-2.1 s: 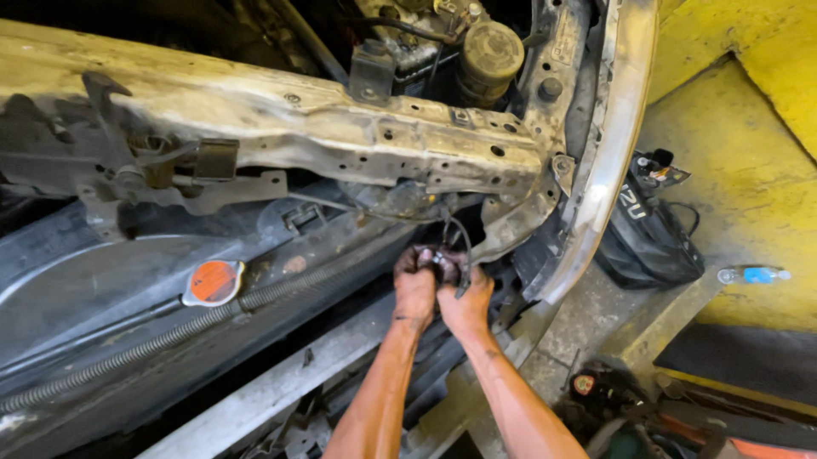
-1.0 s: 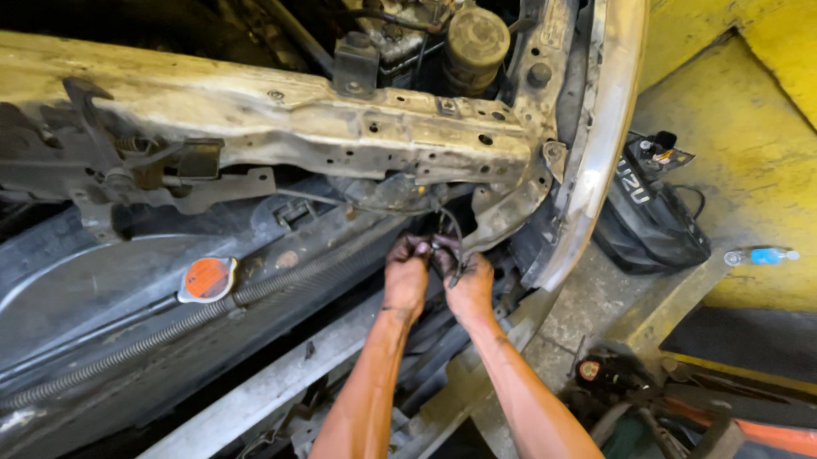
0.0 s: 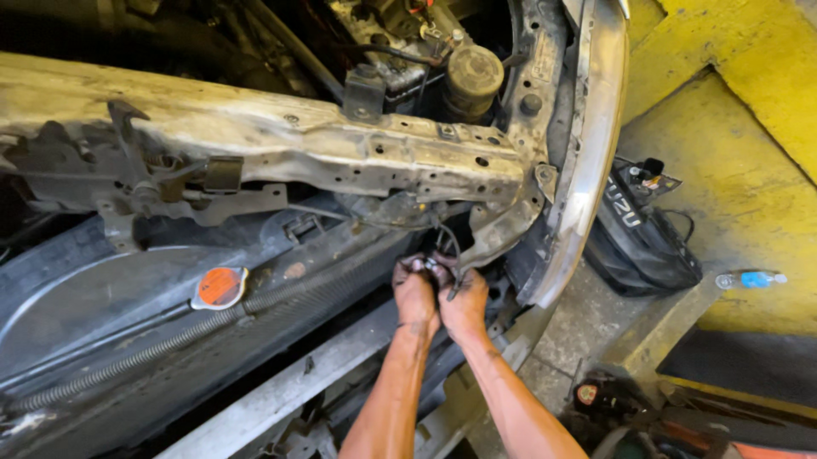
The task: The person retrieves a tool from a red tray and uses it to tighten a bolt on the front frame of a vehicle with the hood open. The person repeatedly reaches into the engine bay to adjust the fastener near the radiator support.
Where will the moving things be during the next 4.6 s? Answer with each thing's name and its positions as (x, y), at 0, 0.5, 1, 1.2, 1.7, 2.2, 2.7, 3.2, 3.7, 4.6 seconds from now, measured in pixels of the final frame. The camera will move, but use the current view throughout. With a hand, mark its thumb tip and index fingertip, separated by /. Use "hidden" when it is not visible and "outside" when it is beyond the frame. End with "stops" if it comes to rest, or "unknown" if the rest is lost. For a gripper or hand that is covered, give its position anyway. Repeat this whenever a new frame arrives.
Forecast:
left hand: (422, 262)/(422, 257) (418, 256)/(421, 252) (423, 261)/(424, 254) (424, 257)/(427, 253) (425, 259)/(431, 258) (426, 260)/(432, 258) (420, 262)/(422, 253) (416, 261)/(418, 254) (401, 307)/(398, 295) (433, 246)/(436, 246)
right hand: (439, 268)/(438, 258) (443, 268)/(441, 256) (440, 267)/(439, 255) (440, 267)/(440, 253) (439, 271)/(441, 254) (439, 269)/(443, 265) (436, 267)/(443, 265) (439, 263)/(443, 260) (448, 268)/(449, 259) (454, 219)/(456, 208)

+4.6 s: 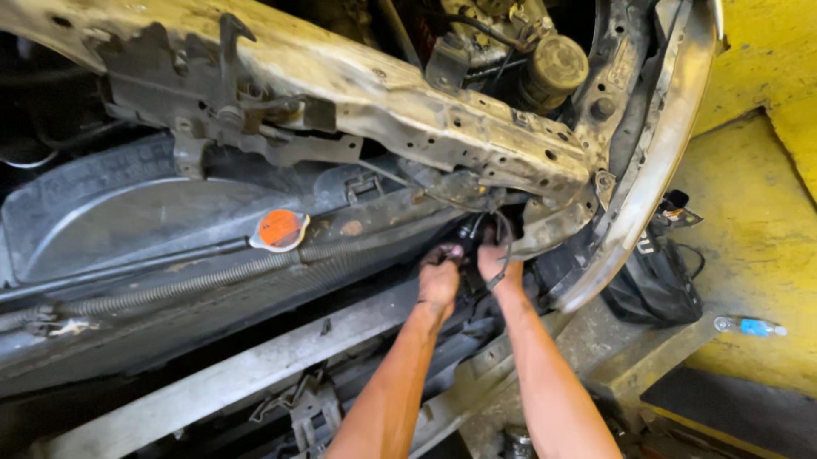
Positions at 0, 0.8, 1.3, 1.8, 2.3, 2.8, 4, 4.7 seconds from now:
small metal wire hose clamp: hidden (476, 239) (475, 236) (476, 233) (478, 232) (485, 230) (476, 214) (479, 217)
left hand: (461, 243)/(463, 244) (470, 231)/(468, 228) (475, 229)/(476, 226) (467, 237)/(471, 228) (474, 234)/(480, 225) (477, 233)/(485, 227) (475, 207)/(485, 198) (475, 214)/(490, 202)
right hand: (487, 221)/(491, 210) (479, 225)/(478, 217) (478, 237)/(478, 225) (481, 234)/(481, 225) (481, 236)/(481, 229) (485, 238)/(487, 229) (478, 223)/(479, 215) (480, 227)/(485, 217)

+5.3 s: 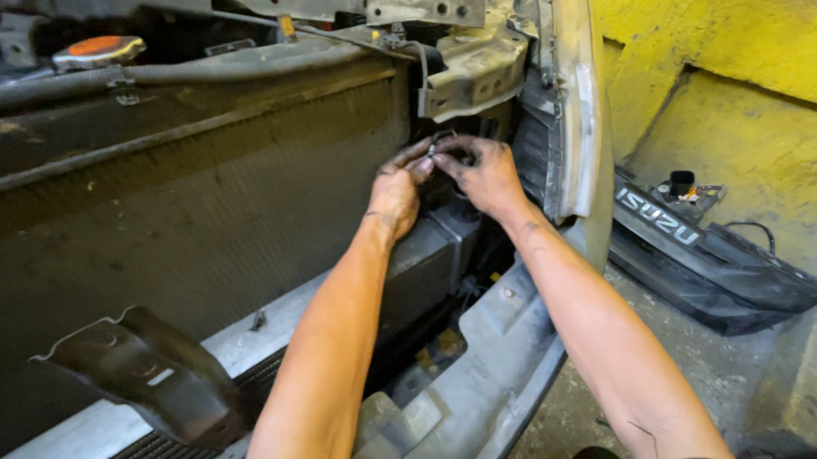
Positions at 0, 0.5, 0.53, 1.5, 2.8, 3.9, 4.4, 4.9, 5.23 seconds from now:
small metal wire hose clamp: (434, 149) (439, 158) (439, 158) (423, 172) (435, 165) stops
left hand: (434, 155)/(437, 130) (432, 151)/(437, 132) (432, 150)/(437, 133) (429, 139)/(437, 131) (429, 140)/(437, 142) (432, 138)/(441, 142) (433, 140)/(442, 144) (432, 153)/(440, 147) (433, 149)/(441, 147)
right hand: (437, 159)/(440, 149) (430, 168)/(435, 149) (429, 169)/(435, 151) (429, 173)/(436, 155) (441, 166)/(442, 154) stops

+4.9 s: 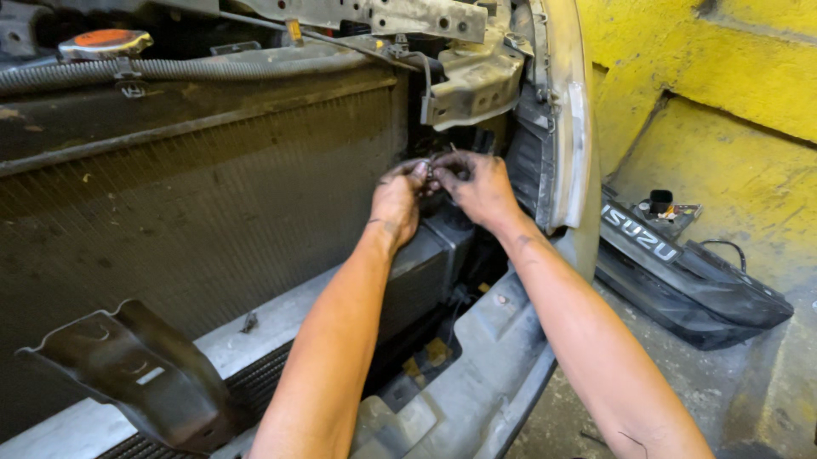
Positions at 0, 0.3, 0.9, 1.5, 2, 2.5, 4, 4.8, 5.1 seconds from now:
small metal wire hose clamp: (433, 168) (433, 171) (438, 172) (538, 287) hidden hidden hidden hidden hidden
left hand: (427, 163)/(434, 158) (428, 160)/(435, 158) (430, 164)/(434, 157) (400, 294)/(390, 294) outside outside (111, 199)/(86, 114) (94, 198)/(67, 105) (95, 197)/(66, 105)
right hand: (438, 173)/(438, 165) (437, 176)/(437, 169) (437, 177)/(437, 168) (546, 308)/(546, 295) outside (564, 396)/(542, 368) (230, 199)/(224, 98) (202, 185)/(200, 84) (190, 173)/(197, 56)

